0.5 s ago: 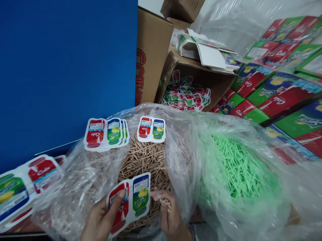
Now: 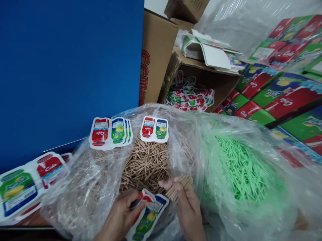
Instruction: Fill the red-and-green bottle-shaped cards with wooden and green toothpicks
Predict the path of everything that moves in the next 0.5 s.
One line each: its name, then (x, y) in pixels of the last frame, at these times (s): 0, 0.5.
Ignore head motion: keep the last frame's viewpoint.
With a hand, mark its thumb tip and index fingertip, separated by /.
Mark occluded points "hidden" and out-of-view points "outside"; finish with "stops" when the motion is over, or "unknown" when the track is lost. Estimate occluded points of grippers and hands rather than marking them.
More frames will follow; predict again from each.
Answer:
bunch of wooden toothpicks: (179, 187) (159, 182)
left hand: (147, 199)/(141, 209) (151, 203)/(151, 204)
right hand: (177, 184)/(168, 184) (155, 182)/(146, 184)

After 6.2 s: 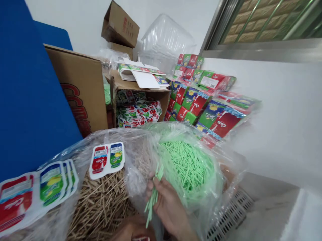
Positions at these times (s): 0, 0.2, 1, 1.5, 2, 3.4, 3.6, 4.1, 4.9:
red-and-green bottle-shaped card: hidden outside outside (97, 238) outside outside outside outside outside
bunch of green toothpicks: (154, 194) (136, 201) (129, 205) (130, 210) (131, 211) (135, 203) (136, 206) (127, 209) (124, 216)
right hand: (155, 180)/(151, 177) (134, 197)/(130, 190) (128, 209)/(118, 207) (127, 214)/(118, 215) (128, 216)/(121, 222) (131, 203)/(127, 207) (129, 210)/(124, 216) (122, 205)/(122, 210) (115, 225)/(108, 228)

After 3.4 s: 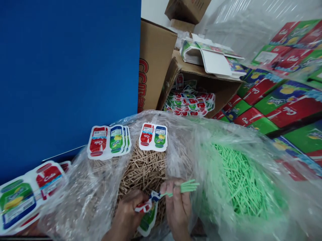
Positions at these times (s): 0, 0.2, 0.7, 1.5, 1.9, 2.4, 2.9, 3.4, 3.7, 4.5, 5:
red-and-green bottle-shaped card: (149, 210) (149, 213) (148, 215) (145, 217) (142, 211) (148, 218) (148, 218) (146, 213) (144, 208) (141, 195) (141, 185)
bunch of green toothpicks: (182, 188) (180, 190) (167, 187) (165, 191) (163, 197) (164, 199) (165, 196) (159, 198) hidden hidden hidden
left hand: (147, 200)/(146, 208) (148, 204)/(147, 210) (142, 204)/(148, 209) (148, 205)/(144, 210) (147, 203)/(146, 205) (151, 207)/(148, 209) (149, 206)/(148, 209) (151, 205)/(150, 204) (147, 199)/(147, 199) (138, 195)/(137, 175) (128, 186)/(133, 183)
right hand: (178, 186)/(173, 188) (173, 190)/(168, 192) (165, 181)/(161, 184) (158, 194)/(150, 191) (158, 200)/(150, 196) (166, 199)/(165, 199) (169, 191)/(166, 187) (162, 197)/(156, 185) (160, 207)/(151, 194) (162, 195)/(154, 188) (153, 182)/(149, 176)

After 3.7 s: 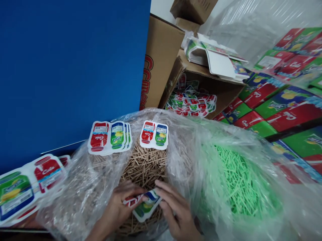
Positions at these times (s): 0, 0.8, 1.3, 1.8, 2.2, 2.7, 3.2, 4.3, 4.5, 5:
red-and-green bottle-shaped card: (144, 204) (141, 191) (141, 182) (115, 169) (107, 137) stops
red-and-green bottle-shaped card: (154, 135) (154, 135) (154, 135) (154, 135) (154, 135) (154, 135) (153, 133) (122, 224) (117, 218) (110, 209)
left hand: (148, 195)/(147, 195) (138, 191)/(138, 171) (129, 182)/(134, 179) (101, 166)/(105, 163) (95, 127)/(97, 132) (105, 131)/(107, 122) (147, 125)/(145, 123) (123, 214)/(117, 230) (116, 210)/(111, 218) (108, 206)/(103, 205)
right hand: (160, 203)/(152, 190) (162, 192)/(155, 185) (154, 179)/(149, 173) (117, 165)/(117, 162) (112, 132)/(111, 130) (121, 142)/(123, 133) (149, 194)/(142, 192) (139, 219)/(132, 218) (157, 216)/(145, 209) (163, 203)/(153, 191)

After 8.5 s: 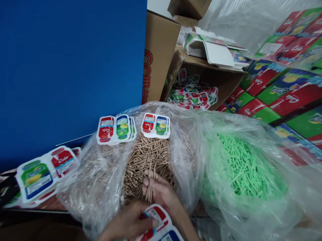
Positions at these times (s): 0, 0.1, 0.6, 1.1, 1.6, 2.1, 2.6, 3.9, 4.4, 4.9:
red-and-green bottle-shaped card: (160, 230) (159, 226) (161, 223) (138, 197) (133, 182) (137, 183) (137, 185) (142, 188) (135, 186) (133, 186)
bunch of wooden toothpicks: (150, 183) (151, 180) (155, 183) (160, 186) (164, 188) (165, 189) (166, 189) (169, 189) (165, 181) (159, 180)
left hand: (157, 220)/(158, 225) (157, 217)/(158, 224) (144, 209)/(151, 214) (130, 189)/(134, 190) (130, 176)/(128, 174) (132, 176)/(131, 178) (136, 181)/(137, 182) (139, 191)/(143, 191) (131, 185)/(132, 186) (128, 184)/(128, 185)
right hand: (151, 180)/(146, 174) (149, 183)/(144, 178) (144, 200)/(137, 191) (153, 191)/(148, 184) (162, 191)/(155, 186) (163, 191)/(156, 186) (163, 191)/(156, 185) (167, 191)/(158, 187) (163, 175)/(157, 176) (154, 174)/(151, 178)

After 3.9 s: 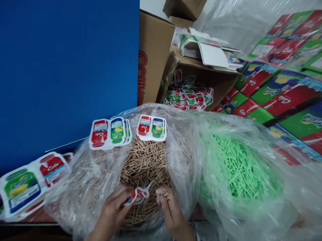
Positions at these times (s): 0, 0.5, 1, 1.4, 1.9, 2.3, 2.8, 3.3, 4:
red-and-green bottle-shaped card: (138, 195) (130, 194) (128, 193) (125, 195) (136, 197) (141, 199) (146, 211) (144, 214) (138, 196)
bunch of wooden toothpicks: (166, 195) (161, 187) (155, 185) (154, 178) (164, 174) (150, 175) (151, 174) (157, 179) (151, 184)
left hand: (135, 199)/(138, 199) (126, 193)/(126, 194) (122, 192)/(123, 193) (119, 193)/(120, 194) (132, 196)/(133, 198) (142, 198)/(145, 197) (147, 202)/(146, 204) (148, 202)/(145, 204) (139, 194)/(144, 195)
right hand: (163, 198)/(155, 193) (159, 181)/(154, 181) (150, 180)/(147, 184) (150, 181)/(152, 184) (159, 168)/(155, 171) (145, 168)/(141, 174) (146, 165)/(144, 169) (157, 173)/(147, 176) (148, 189)/(140, 182)

